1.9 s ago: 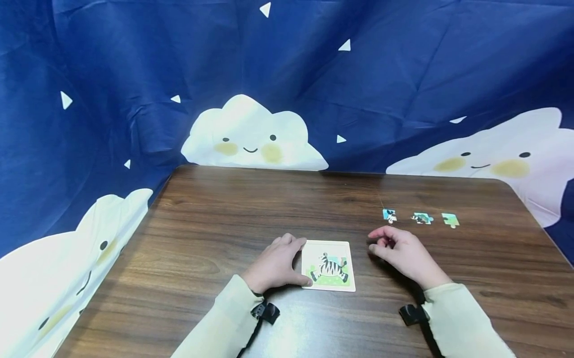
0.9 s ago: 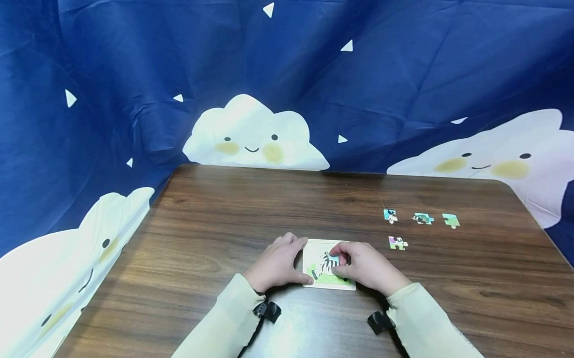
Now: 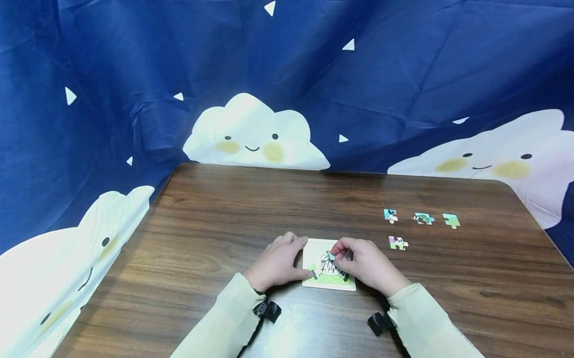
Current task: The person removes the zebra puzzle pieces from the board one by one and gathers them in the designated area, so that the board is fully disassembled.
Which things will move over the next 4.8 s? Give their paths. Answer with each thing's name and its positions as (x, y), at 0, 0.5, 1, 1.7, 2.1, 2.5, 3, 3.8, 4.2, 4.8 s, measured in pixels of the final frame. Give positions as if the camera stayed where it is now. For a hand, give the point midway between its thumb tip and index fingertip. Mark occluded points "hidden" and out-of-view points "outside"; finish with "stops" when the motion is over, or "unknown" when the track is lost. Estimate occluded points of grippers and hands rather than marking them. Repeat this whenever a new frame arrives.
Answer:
striped zebra body puzzle piece: (329, 263) (327, 262) (339, 261) (374, 258) (389, 257) (406, 255) (421, 250) (430, 246) stops
right hand: (341, 258) (341, 257) (353, 256) (388, 253) (402, 252) (417, 251) (433, 247) (440, 241) (439, 242) (435, 234)

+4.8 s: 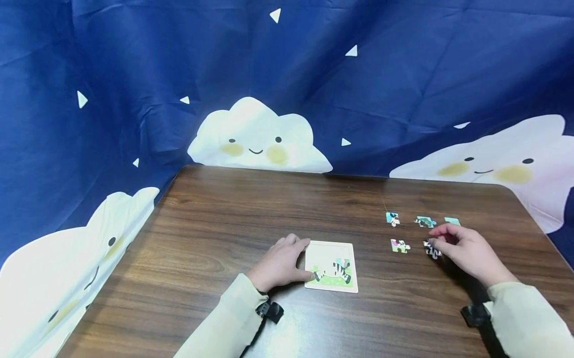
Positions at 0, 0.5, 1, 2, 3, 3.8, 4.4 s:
zebra tail puzzle piece: (343, 266) (343, 266) (343, 266) (343, 266) (342, 264) (353, 266) (367, 270)
right hand: (437, 237) (408, 240) (374, 250) (353, 268) (353, 265) (363, 266) (378, 272)

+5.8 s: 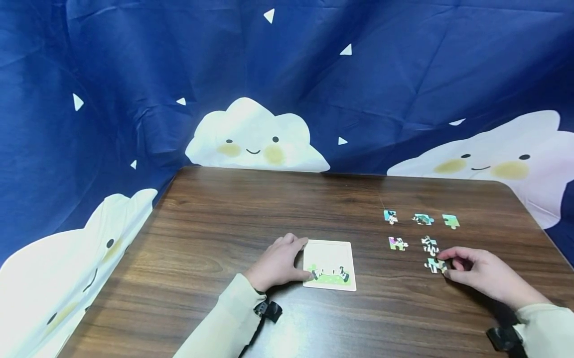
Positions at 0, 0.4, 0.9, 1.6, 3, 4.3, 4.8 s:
zebra tail puzzle piece: (435, 266) (450, 260) (459, 249) stops
right hand: (447, 265) (461, 260) (470, 248) (471, 242) (356, 265) (328, 274) (329, 270)

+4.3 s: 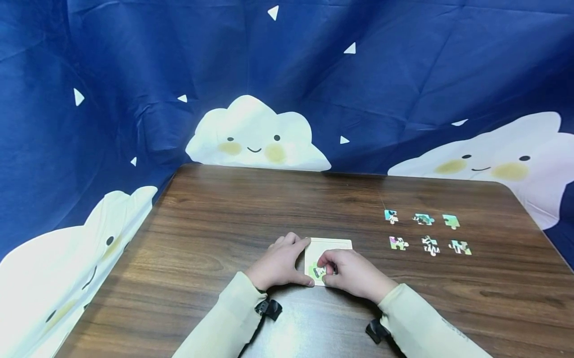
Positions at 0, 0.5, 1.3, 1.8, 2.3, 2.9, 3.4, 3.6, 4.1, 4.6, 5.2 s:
green front hoof corner puzzle piece: (317, 272) (316, 271) (319, 271) (335, 273) (359, 272) (386, 272) (402, 272) stops
right hand: (330, 273) (330, 269) (333, 268) (348, 270) (371, 270) (397, 267) (412, 269) stops

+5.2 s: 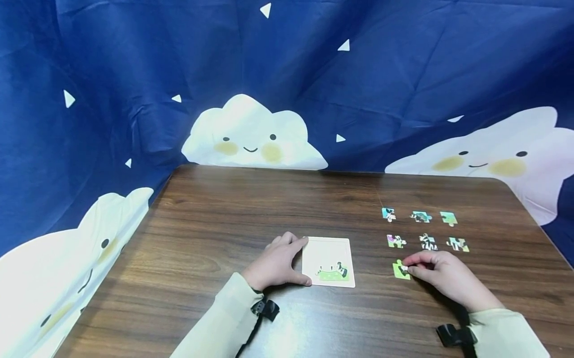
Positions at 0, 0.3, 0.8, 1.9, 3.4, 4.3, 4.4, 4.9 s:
green grass edge puzzle piece: (328, 274) (328, 274) (328, 274) (328, 274) (328, 278) (329, 281) (331, 281) (356, 279)
right hand: (411, 265) (406, 259) (386, 261) (338, 275) (338, 280) (340, 284) (341, 282) (365, 279)

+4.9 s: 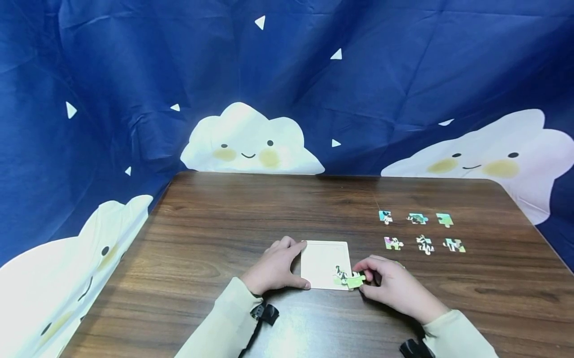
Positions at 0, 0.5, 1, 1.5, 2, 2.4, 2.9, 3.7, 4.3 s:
green grass edge puzzle piece: (353, 280) (378, 277) (403, 275) (424, 273) (434, 274) stops
right hand: (363, 280) (387, 278) (412, 275) (431, 273) (442, 275) (444, 275) (436, 269) (383, 274) (354, 280)

